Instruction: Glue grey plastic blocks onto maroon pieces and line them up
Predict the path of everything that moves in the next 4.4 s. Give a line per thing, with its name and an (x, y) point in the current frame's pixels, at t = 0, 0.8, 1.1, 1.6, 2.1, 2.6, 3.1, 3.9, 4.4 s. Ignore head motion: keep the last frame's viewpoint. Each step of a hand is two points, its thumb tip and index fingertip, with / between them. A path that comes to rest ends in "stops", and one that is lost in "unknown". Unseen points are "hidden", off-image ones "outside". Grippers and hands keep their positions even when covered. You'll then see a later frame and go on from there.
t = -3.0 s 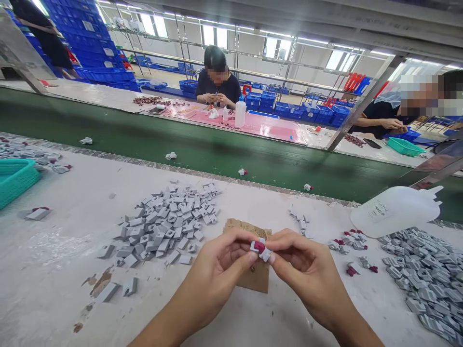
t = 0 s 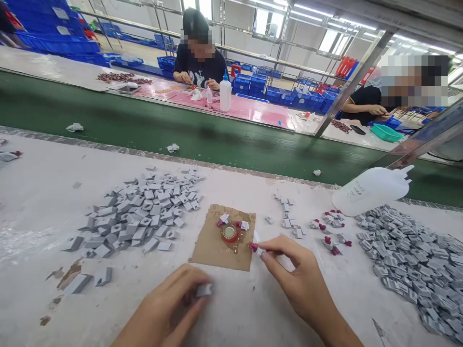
maroon and grey piece: (257, 250) (221, 237) (230, 230) hidden (249, 157) (234, 152) (156, 131) stops
maroon and grey piece: (317, 173) (317, 173) (317, 173) (317, 173) (278, 164) (277, 193) (273, 255) (270, 242) (268, 254)
grey plastic block: (205, 289) (225, 235) (230, 233) (235, 242) hidden hidden hidden hidden hidden
left hand: (205, 294)/(210, 290) (230, 236)/(230, 232) (238, 235)/(236, 231) (242, 246)/(242, 244) (248, 160)/(244, 160) (235, 159)/(230, 156) (196, 200)/(195, 198) unknown
right hand: (264, 253)/(254, 250) (246, 236)/(244, 232) (246, 236)/(244, 232) (244, 248)/(240, 245) (271, 163)/(273, 158) (266, 194)/(264, 199) (272, 259)/(270, 259) (276, 249)/(270, 249) (275, 259)/(271, 262)

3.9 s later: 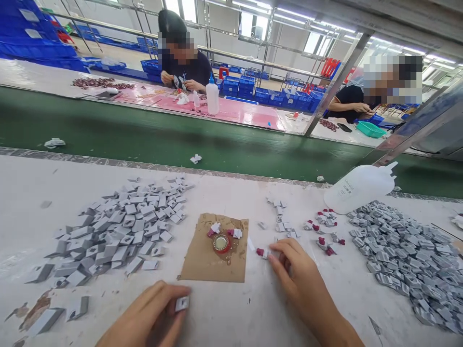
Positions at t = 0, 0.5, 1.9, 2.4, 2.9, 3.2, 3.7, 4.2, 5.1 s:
maroon and grey piece: (263, 253) (261, 266) (216, 254) (238, 229) (234, 160) (204, 159) stops
maroon and grey piece: (320, 178) (320, 178) (320, 178) (320, 178) (266, 172) (270, 224) (284, 260) (232, 247) (229, 252)
grey plastic block: hidden (189, 290) (223, 246) (234, 227) hidden hidden hidden hidden hidden
grey plastic block: hidden hidden hidden hidden hidden hidden (196, 200) (203, 214) (223, 252)
right hand: (272, 256)/(266, 257) (271, 268)/(267, 271) (236, 246)/(234, 241) (247, 217)/(244, 215) (262, 175)/(263, 176) (269, 225)/(268, 225) (284, 261)/(284, 262) (240, 247)/(237, 248) (243, 249)/(244, 247)

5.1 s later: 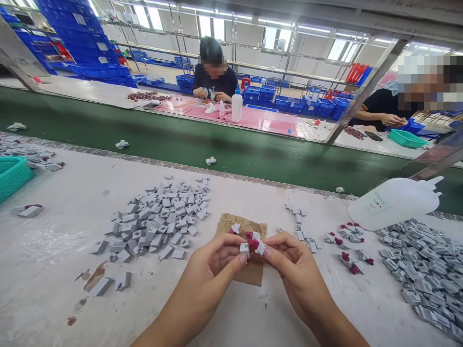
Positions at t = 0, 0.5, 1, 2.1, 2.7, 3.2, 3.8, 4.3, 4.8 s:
maroon and grey piece: (257, 246) (257, 253) (267, 171) (176, 152) stops
maroon and grey piece: (340, 190) (340, 190) (321, 184) (289, 267) (268, 258) (248, 245) (254, 246) (255, 250) (256, 258)
grey plastic block: hidden hidden hidden (194, 189) (237, 316) (233, 307) (239, 249) (242, 247) (246, 257)
left hand: (251, 251)/(249, 246) (250, 256)/(255, 256) (267, 175)/(265, 173) (201, 188)/(199, 191) (239, 327)/(238, 320) (233, 314)/(239, 310) (247, 253)/(248, 245) (253, 253)/(252, 246) (251, 257)/(260, 257)
right hand: (264, 248)/(264, 247) (258, 256)/(256, 255) (310, 183)/(313, 180) (293, 271)/(283, 272) (269, 259)/(264, 256) (255, 245)/(243, 246) (259, 247)/(255, 238) (257, 251)/(253, 243) (259, 259)/(253, 257)

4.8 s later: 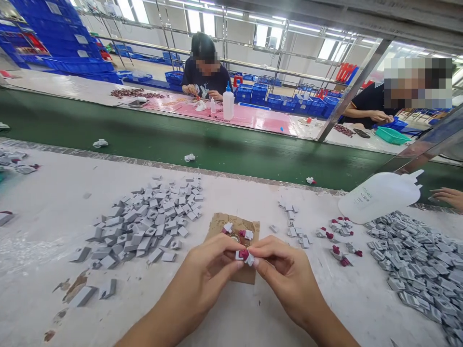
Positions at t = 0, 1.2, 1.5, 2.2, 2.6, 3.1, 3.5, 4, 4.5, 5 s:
maroon and grey piece: (247, 256) (109, 143) stops
maroon and grey piece: (310, 180) (290, 244) (280, 268) (272, 258) (235, 250) (236, 239) (247, 242) (254, 252) (271, 175) (200, 159)
maroon and grey piece: hidden (349, 181) (349, 181) (349, 181) (349, 181) (349, 181) (349, 181) (349, 181) (288, 177) (285, 246)
grey plastic block: hidden hidden hidden (211, 239) (219, 250) (224, 238) (239, 239) (242, 247) hidden hidden
left hand: (244, 255)/(252, 255) (219, 191)/(222, 184) (200, 200)/(203, 196) (220, 243)/(217, 239) (228, 253)/(227, 250) (232, 242)/(232, 238) (247, 244)/(247, 240) (249, 249)/(252, 246) (266, 176)/(262, 174) (256, 183)/(251, 177)
right hand: (251, 257)/(246, 256) (282, 251)/(281, 251) (276, 270)/(287, 281) (275, 259)/(265, 259) (246, 244)/(230, 245) (252, 239)/(246, 235) (257, 241)/(252, 235) (254, 252)/(246, 248) (280, 171)/(283, 166) (282, 247)/(277, 244)

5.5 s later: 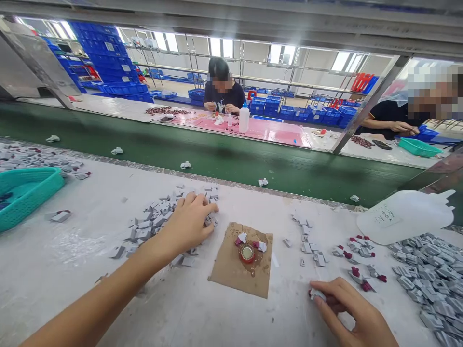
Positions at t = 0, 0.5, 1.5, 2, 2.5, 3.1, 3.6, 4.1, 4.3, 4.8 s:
maroon and grey piece: (316, 294) (298, 285) (256, 259) (265, 261) (266, 266) (282, 186) (281, 183) (269, 184) stops
maroon and grey piece: (354, 199) (354, 199) (354, 199) (354, 199) (354, 199) (292, 184) (296, 236) (287, 255) (282, 266) (257, 255)
grey plastic block: hidden (222, 227) (225, 269) (250, 254) (251, 260) hidden hidden hidden hidden hidden
grey plastic block: hidden hidden hidden hidden hidden hidden hidden hidden (226, 207) (223, 259)
left hand: (209, 220)/(216, 216) (223, 230)/(224, 233) (229, 270)/(233, 270) (258, 257)/(254, 254) (259, 262)/(261, 259) (277, 188)/(275, 186) (278, 188)/(273, 182) (213, 196)/(217, 194) (226, 210)/(227, 211) (221, 263)/(223, 262)
right hand: (316, 294)/(309, 288) (301, 286)/(296, 282) (261, 253)/(252, 251) (267, 257)/(261, 249) (262, 264)/(253, 259) (286, 178)/(288, 174) (292, 239)/(286, 230) unknown

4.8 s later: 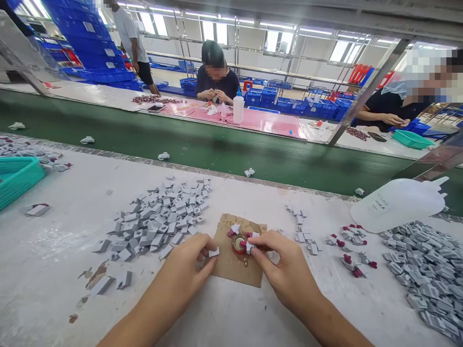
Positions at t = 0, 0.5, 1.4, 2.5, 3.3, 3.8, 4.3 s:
maroon and grey piece: (247, 246) (253, 238) (260, 244) (282, 174) (268, 172) stops
maroon and grey piece: (359, 192) (359, 192) (359, 192) (297, 201) (285, 263) (261, 247) (247, 247)
grey plastic block: (214, 252) (227, 237) (250, 241) hidden hidden hidden hidden
left hand: (212, 256)/(215, 255) (231, 240)/(231, 238) (258, 242)/(259, 240) (284, 176)/(279, 172) (199, 198)/(204, 202) (223, 250)/(232, 247) (222, 256)/(231, 253)
right hand: (254, 249)/(244, 247) (255, 241)/(251, 238) (260, 247)/(256, 241) (292, 198)/(291, 201) (285, 262)/(280, 255) (258, 246)/(255, 240) (253, 247)/(242, 243)

